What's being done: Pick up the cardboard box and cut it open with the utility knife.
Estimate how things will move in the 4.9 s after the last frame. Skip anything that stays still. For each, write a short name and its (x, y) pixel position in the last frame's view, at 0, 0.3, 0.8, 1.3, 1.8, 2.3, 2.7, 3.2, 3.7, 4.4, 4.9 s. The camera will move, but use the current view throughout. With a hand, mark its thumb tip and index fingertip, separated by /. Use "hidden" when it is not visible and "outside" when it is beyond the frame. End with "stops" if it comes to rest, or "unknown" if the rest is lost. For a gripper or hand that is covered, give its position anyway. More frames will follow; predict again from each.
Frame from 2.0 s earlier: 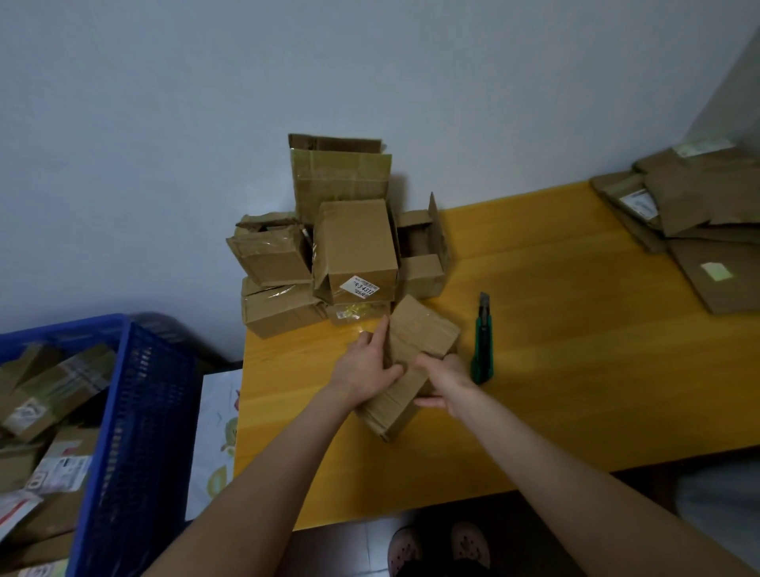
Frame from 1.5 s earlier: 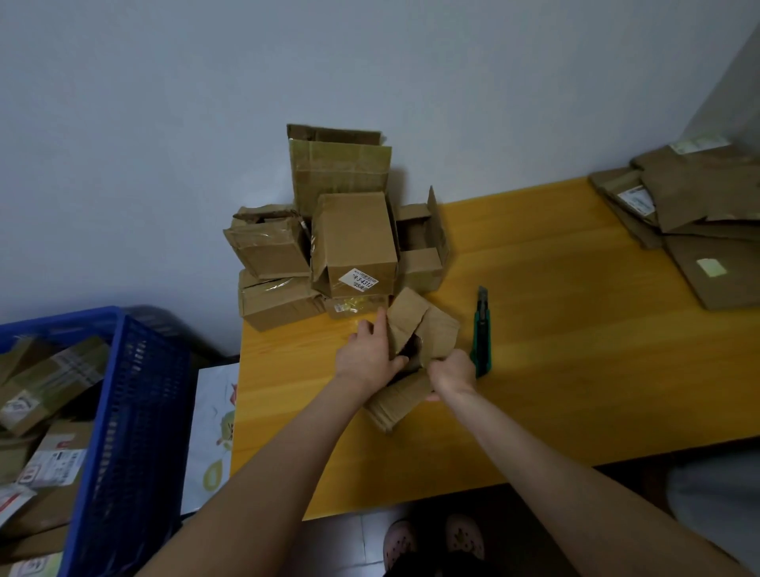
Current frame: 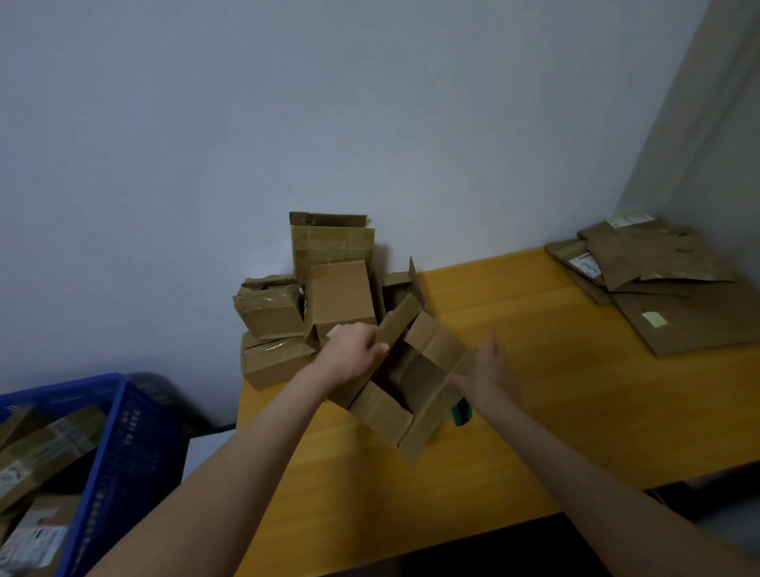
cardboard box with large barcode shipping label: (404, 378) (410, 392) (398, 376) (377, 383) (394, 387) (413, 406) (406, 396) (388, 378) (376, 394) (391, 384) (383, 390)
left hand: (386, 341)/(386, 342) (419, 341)/(411, 341) (370, 327)/(351, 300) (348, 387)/(306, 361) (315, 398)/(329, 396) (331, 445)/(358, 422) (348, 398)/(350, 374) (350, 408)/(322, 348) (337, 369)/(334, 365) (348, 360)/(350, 355) (337, 358)/(341, 358)
right hand: (447, 375)/(487, 332) (434, 363)/(464, 332) (457, 353)/(464, 376) (431, 351)/(438, 374) (467, 377)/(456, 371) (440, 398)/(434, 407) (437, 402)/(441, 367) (437, 374)/(432, 349) (415, 365)/(420, 354) (414, 388)/(419, 374) (406, 396)/(420, 369)

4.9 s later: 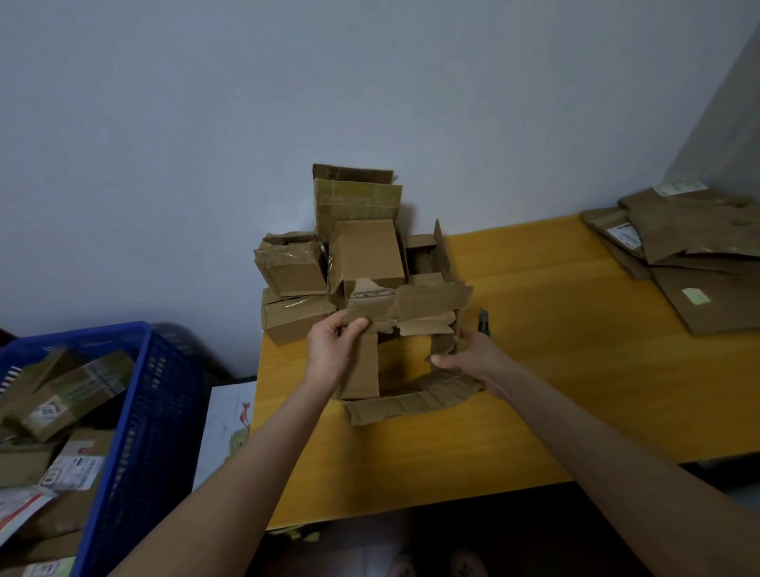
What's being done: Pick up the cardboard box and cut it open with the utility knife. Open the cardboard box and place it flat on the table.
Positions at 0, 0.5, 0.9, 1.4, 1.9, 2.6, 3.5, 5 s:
cardboard box with large barcode shipping label: (406, 352) (399, 352) (411, 348) (431, 367) (404, 383) (393, 380) (359, 393) (361, 397)
left hand: (361, 317)/(365, 317) (377, 328)/(319, 308) (357, 340)/(360, 329) (357, 375)/(372, 373) (360, 376)/(348, 396) (379, 390)/(382, 351) (384, 388)/(375, 358) (373, 398)/(366, 372)
right hand: (429, 359)/(444, 334) (450, 340)/(454, 360) (466, 334)/(474, 348) (493, 317)/(465, 340) (447, 372)/(453, 381) (427, 393)/(450, 386) (402, 384)/(413, 347) (380, 396)/(385, 376)

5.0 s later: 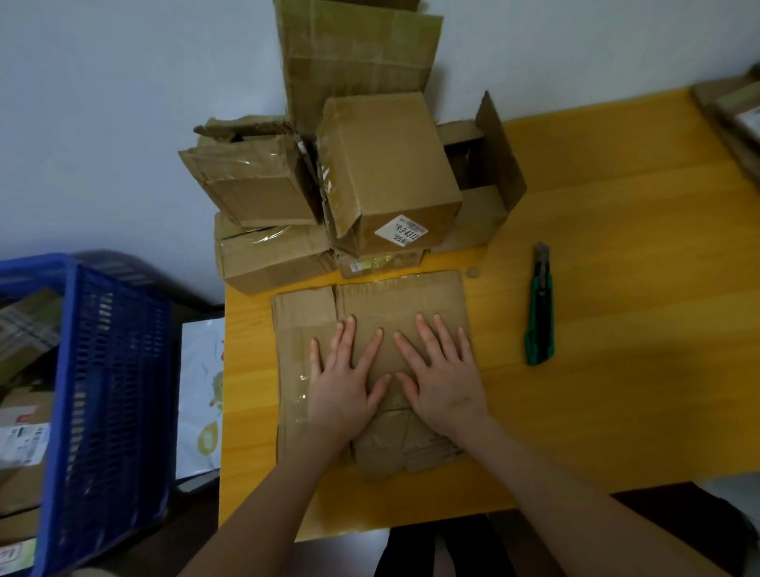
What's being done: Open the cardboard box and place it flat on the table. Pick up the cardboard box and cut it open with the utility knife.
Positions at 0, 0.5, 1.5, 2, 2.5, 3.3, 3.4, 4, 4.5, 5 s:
cardboard box with large barcode shipping label: (372, 371) (370, 372) (449, 368) (687, 311) outside outside outside stops
left hand: (388, 373)/(377, 332) (391, 371)/(374, 329) (381, 370)/(358, 370) (689, 336)/(653, 326) outside outside outside (723, 272)/(713, 186) (460, 296)/(442, 233) (354, 185)/(309, 157)
right hand: (400, 370)/(403, 338) (402, 369)/(406, 337) (564, 372)/(572, 346) outside outside outside outside outside (525, 270)/(528, 199) (406, 161)/(449, 118)

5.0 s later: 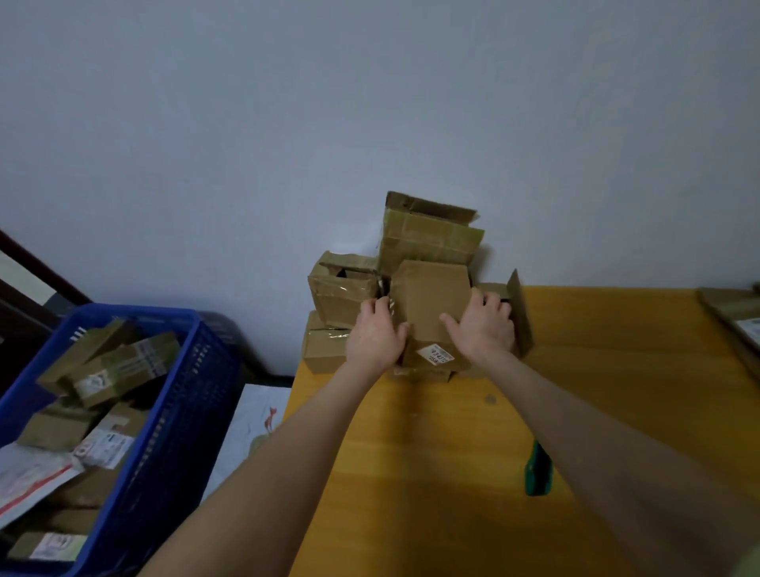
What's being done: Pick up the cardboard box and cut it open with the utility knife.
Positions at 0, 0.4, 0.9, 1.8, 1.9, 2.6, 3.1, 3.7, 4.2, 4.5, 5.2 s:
small taped cardboard box with diamond-shaped sticker: (430, 314) (427, 312) (444, 331) (438, 415) (430, 418) (406, 416) (390, 412) (382, 410) (382, 412) (382, 412) (394, 449)
green and black utility knife: (539, 464) (539, 464) (539, 464) (539, 464) (539, 464) (508, 429) (468, 466) (462, 481) (467, 491) (474, 501) (441, 432)
left hand: (408, 320)/(385, 296) (415, 312)/(395, 309) (408, 315)/(395, 303) (428, 455)/(426, 373) (416, 448)/(426, 370) (384, 441)/(419, 377) (390, 446)/(404, 372) (381, 447)/(398, 371) (384, 446)/(398, 372) (384, 445)/(397, 372) (392, 413)/(383, 388)
right hand: (444, 311)/(478, 290) (428, 311)/(465, 309) (469, 336)/(502, 343) (492, 432)/(476, 447) (507, 436)/(517, 436) (487, 451)/(512, 451) (459, 452)/(471, 442) (449, 470)/(459, 432) (454, 479)/(458, 438) (456, 491)/(460, 450) (431, 417)/(443, 421)

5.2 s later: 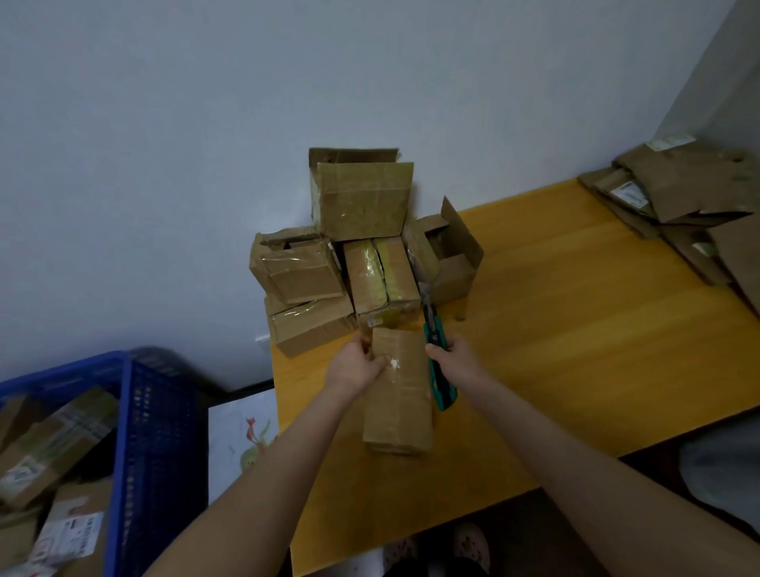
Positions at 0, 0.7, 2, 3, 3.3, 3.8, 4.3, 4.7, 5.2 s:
small taped cardboard box with diamond-shaped sticker: (398, 389) (417, 374) (402, 364) (397, 363) (398, 361) (402, 362) (410, 362) (404, 359) (416, 353)
green and black utility knife: (437, 352) (452, 340) (465, 346) (450, 383) (450, 382) (463, 389) (467, 390) (476, 403) (508, 421)
left hand: (390, 354)/(371, 338) (402, 353)/(388, 339) (391, 355)/(354, 323) (394, 350)/(353, 325) (396, 348)/(353, 325) (399, 345)/(358, 322) (405, 348)/(364, 331) (399, 343)/(357, 329) (406, 339)/(365, 331)
right hand: (426, 341)/(435, 343) (439, 336)/(450, 329) (451, 334)/(459, 326) (436, 372)/(438, 353) (430, 370)/(432, 349) (437, 366)/(441, 349) (442, 370)/(447, 353) (449, 389)/(453, 363) (475, 402)/(474, 371)

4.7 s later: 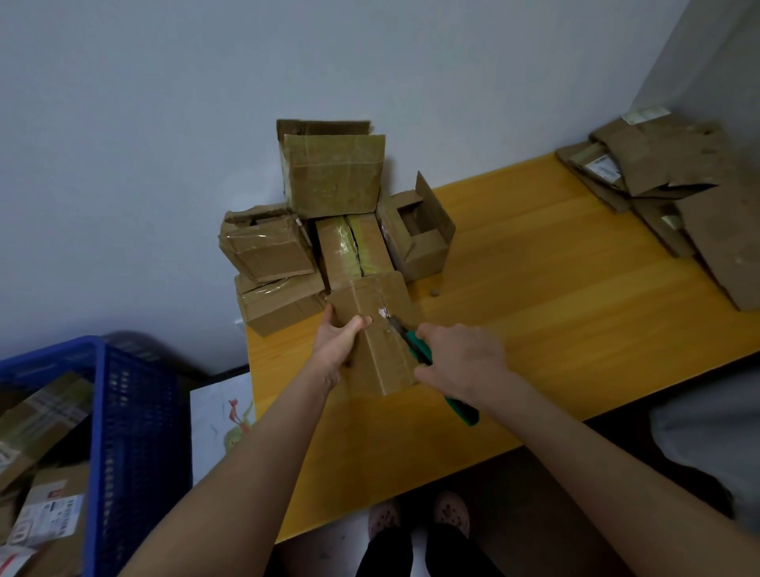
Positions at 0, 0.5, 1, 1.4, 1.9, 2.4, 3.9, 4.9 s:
small taped cardboard box with diamond-shaped sticker: (375, 333) (386, 327) (399, 316) (382, 326) (373, 317) (372, 328) (373, 333) (386, 337)
green and black utility knife: (432, 369) (457, 381) (478, 327) (443, 321) (444, 309) (469, 338) (474, 359) (469, 321)
left hand: (369, 317)/(329, 306) (375, 313)/(336, 307) (377, 303)/(353, 307) (388, 341)/(352, 336) (400, 344)/(401, 271) (404, 351)/(387, 283) (407, 352)/(389, 288) (386, 338)/(348, 315)
right hand: (414, 359)/(419, 334) (437, 370)/(438, 341) (469, 318)/(469, 322) (437, 314)/(441, 318) (441, 297)/(437, 300) (464, 329)/(462, 314) (464, 358)/(457, 340) (472, 325)/(476, 314)

